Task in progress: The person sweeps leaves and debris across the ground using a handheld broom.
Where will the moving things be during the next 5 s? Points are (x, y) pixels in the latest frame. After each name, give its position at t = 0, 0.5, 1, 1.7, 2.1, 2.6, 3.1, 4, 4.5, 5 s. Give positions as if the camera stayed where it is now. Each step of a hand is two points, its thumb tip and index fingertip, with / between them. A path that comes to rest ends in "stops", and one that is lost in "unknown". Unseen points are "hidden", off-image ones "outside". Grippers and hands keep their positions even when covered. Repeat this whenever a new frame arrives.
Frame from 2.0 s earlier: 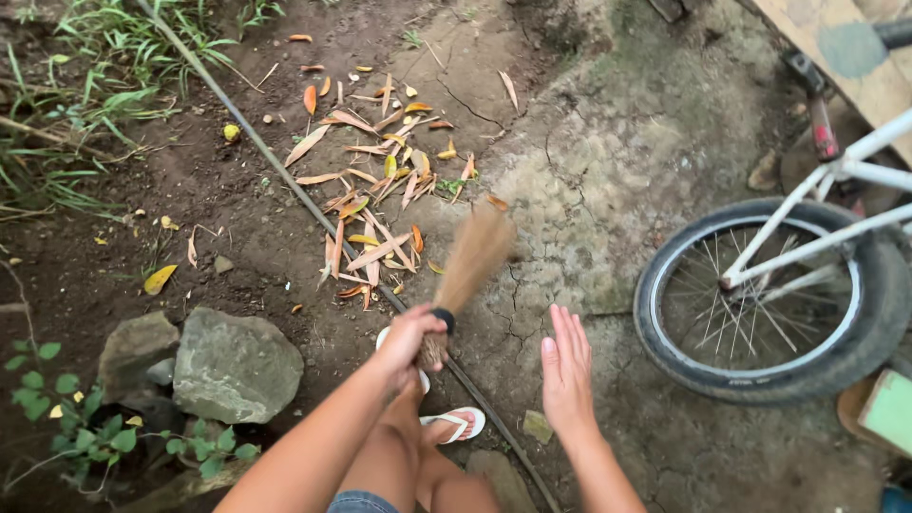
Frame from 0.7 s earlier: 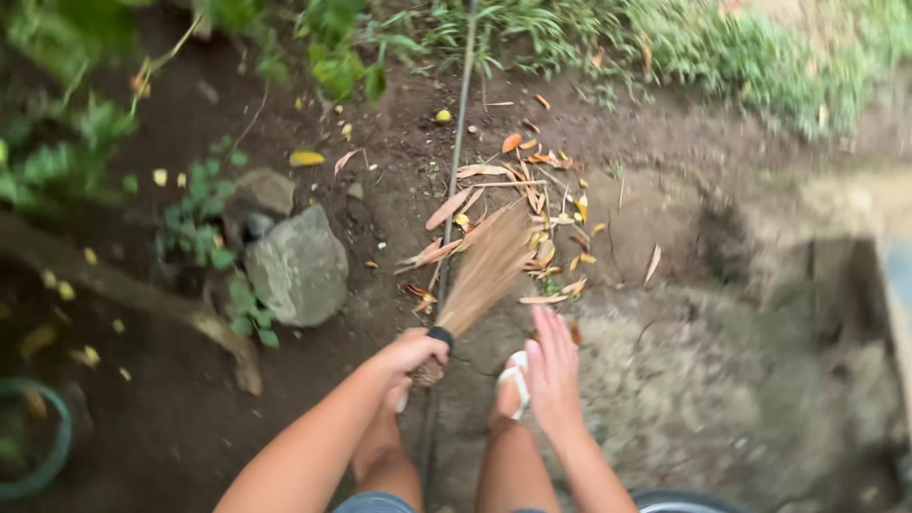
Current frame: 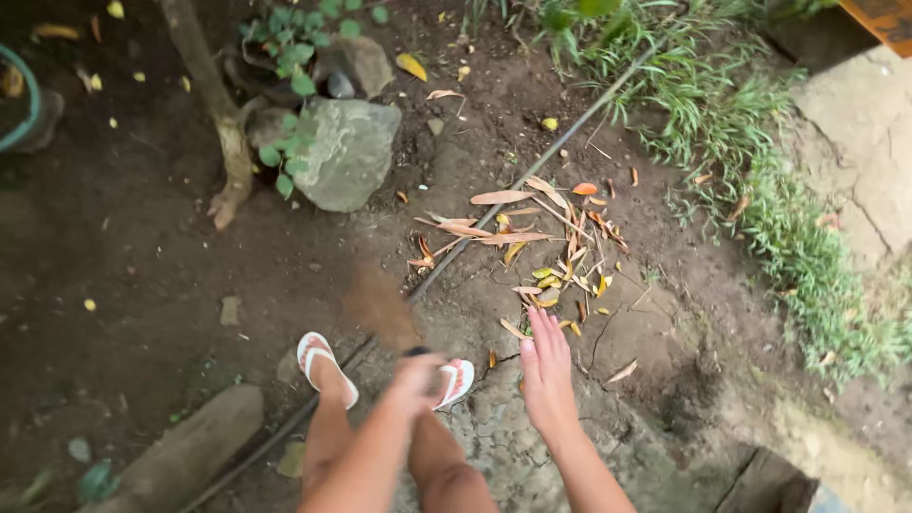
straw hand broom: (392, 321) (421, 266) (455, 258) (330, 280) (91, 280) (54, 161) outside outside outside outside
pile of long dry leaves: (539, 242) (550, 240) (545, 236) (469, 254) (469, 254) hidden hidden hidden hidden hidden
left hand: (446, 357)/(452, 363) (437, 339)/(423, 325) (432, 323)/(432, 304) (297, 348)/(300, 337) (124, 347)/(111, 338) (114, 211)/(104, 209) outside outside outside outside
right hand: (528, 344)/(534, 311) (552, 326)/(556, 294) (538, 312)/(542, 279) (378, 287)/(378, 252) (209, 242)/(203, 206) (139, 104)/(126, 76) (9, 19)/outside outside outside outside

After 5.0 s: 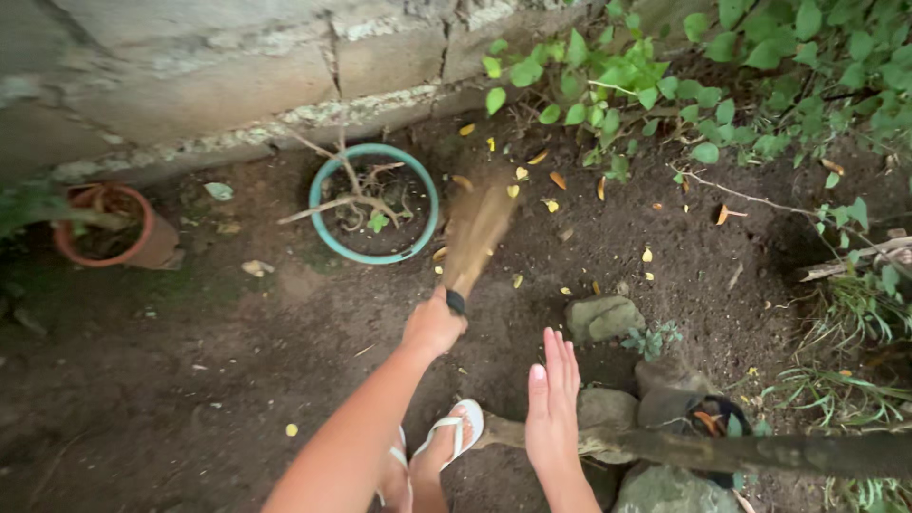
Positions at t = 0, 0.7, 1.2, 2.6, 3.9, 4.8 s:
straw hand broom: (469, 254) (456, 309) (450, 328) (558, 335) (417, 282) (463, 303)
left hand: (463, 323)/(446, 294) (464, 395)/(443, 357) (465, 417)/(436, 375) (519, 430)/(509, 388) (375, 372)/(364, 322) (376, 372)/(390, 322)
right hand: (537, 368)/(551, 333) (556, 358)/(567, 326) (557, 368)/(567, 338) (567, 375)/(576, 347) (529, 345)/(542, 313) (529, 340)/(542, 312)

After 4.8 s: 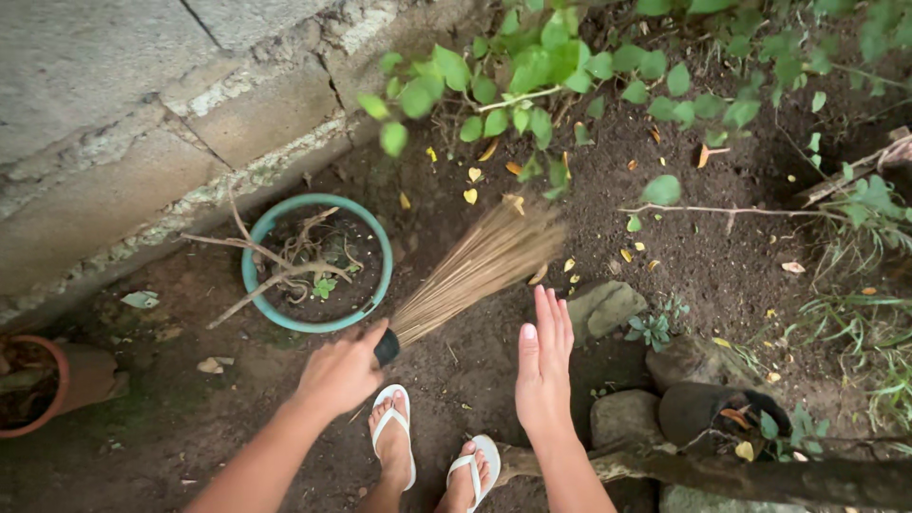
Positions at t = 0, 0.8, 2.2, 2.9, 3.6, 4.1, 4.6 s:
straw hand broom: (456, 285) (462, 261) (468, 249) (508, 248) (577, 257) (574, 321) (501, 324)
left hand: (374, 374)/(380, 319) (467, 337)/(445, 316) (466, 326)/(451, 310) (473, 299)/(467, 277) (522, 325)/(518, 288) (539, 392)/(526, 360) (552, 403)/(518, 401)
right hand: (530, 327)/(542, 290) (537, 329)/(552, 296) (564, 336)/(576, 305) (574, 312)/(589, 286) (569, 324)/(585, 299) (567, 334)/(580, 309) (566, 343)/(579, 317)

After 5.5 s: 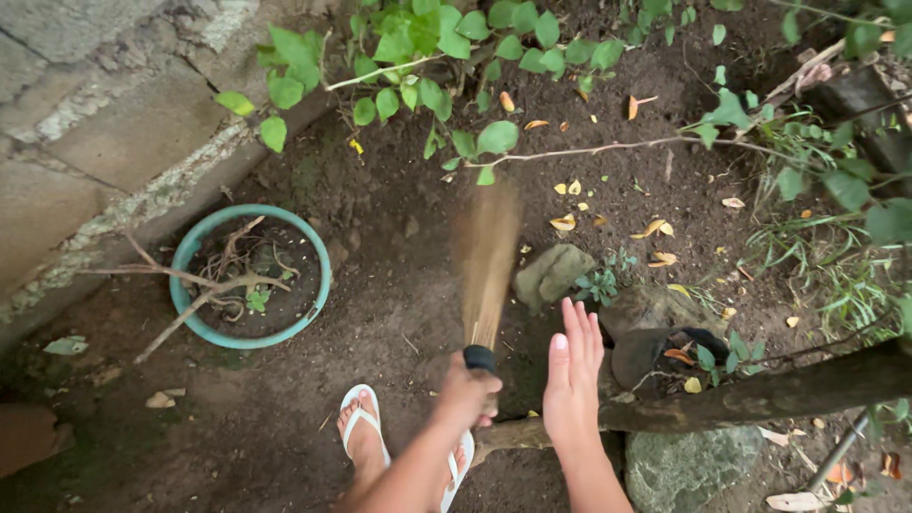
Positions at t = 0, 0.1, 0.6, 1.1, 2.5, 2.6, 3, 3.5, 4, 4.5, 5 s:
straw hand broom: (486, 285) (469, 291) (506, 274) (511, 223) (445, 202) (458, 200) (474, 206) (502, 201) (580, 169) (647, 190) (654, 153)
left hand: (499, 379)/(480, 361) (508, 370)/(483, 359) (550, 344)/(527, 336) (529, 316)/(501, 279) (398, 296)/(399, 239) (414, 283)/(417, 228) (411, 292)/(416, 229) (440, 301)/(438, 245) (508, 246)/(513, 192) (563, 227)/(572, 189) (599, 198)/(603, 177)
right hand: (560, 337)/(568, 302) (561, 336)/(570, 301) (583, 338)/(591, 304) (589, 324)/(598, 293) (591, 240)/(621, 209) (594, 237)/(624, 205) (606, 235)/(630, 207) (615, 237)/(654, 207) (628, 228)/(667, 206) (647, 216)/(685, 199) (663, 214)/(702, 200)

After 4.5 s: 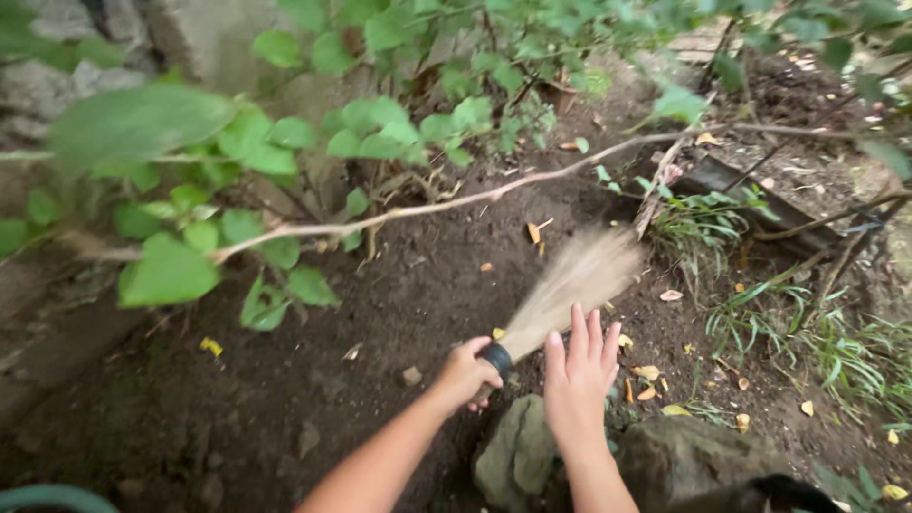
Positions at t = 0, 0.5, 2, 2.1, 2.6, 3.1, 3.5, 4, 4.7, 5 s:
straw hand broom: (553, 306) (546, 269) (548, 324) (515, 351) (547, 304) (569, 347) (627, 411) (622, 397) (638, 382) (554, 392)
left hand: (496, 377)/(489, 335) (523, 329)/(517, 308) (554, 434)/(521, 377) (567, 466)/(525, 430) (558, 405)/(528, 366) (536, 434)/(535, 401) (601, 484)/(598, 466) (611, 465)/(603, 458) (590, 486)/(589, 458) (523, 472)/(535, 457)
right hand: (552, 339)/(577, 306) (565, 330)/(592, 300) (633, 357)/(657, 326) (636, 359)/(662, 327) (661, 368)/(683, 338) (684, 380)/(701, 352) (690, 388)/(701, 359) (686, 391)/(694, 363) (606, 421)/(628, 391) (551, 474)/(584, 432)

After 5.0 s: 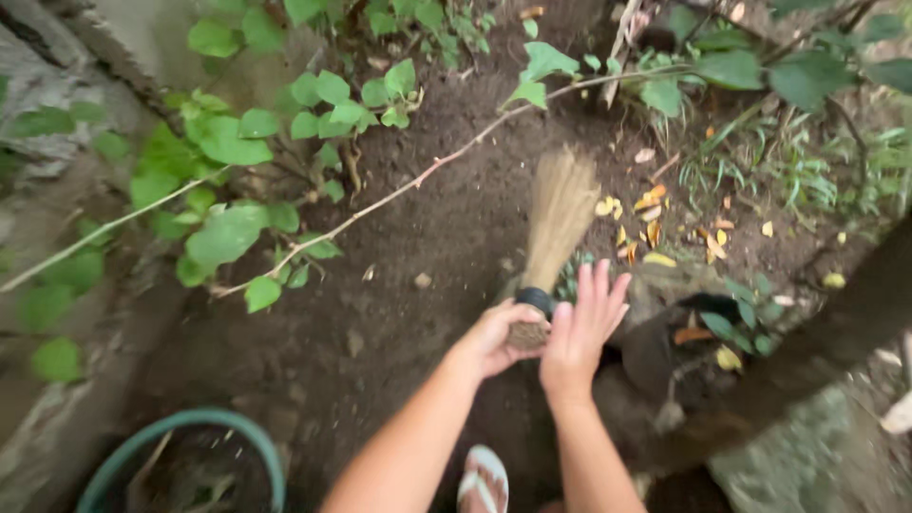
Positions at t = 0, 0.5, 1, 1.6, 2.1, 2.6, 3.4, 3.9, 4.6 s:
straw hand broom: (551, 245) (526, 399) outside outside outside outside outside outside outside
left hand: (534, 315)/(542, 302) (555, 455)/(564, 449) outside outside outside outside outside outside outside
right hand: (561, 307)/(586, 269) outside/(661, 506) outside outside outside outside outside outside outside

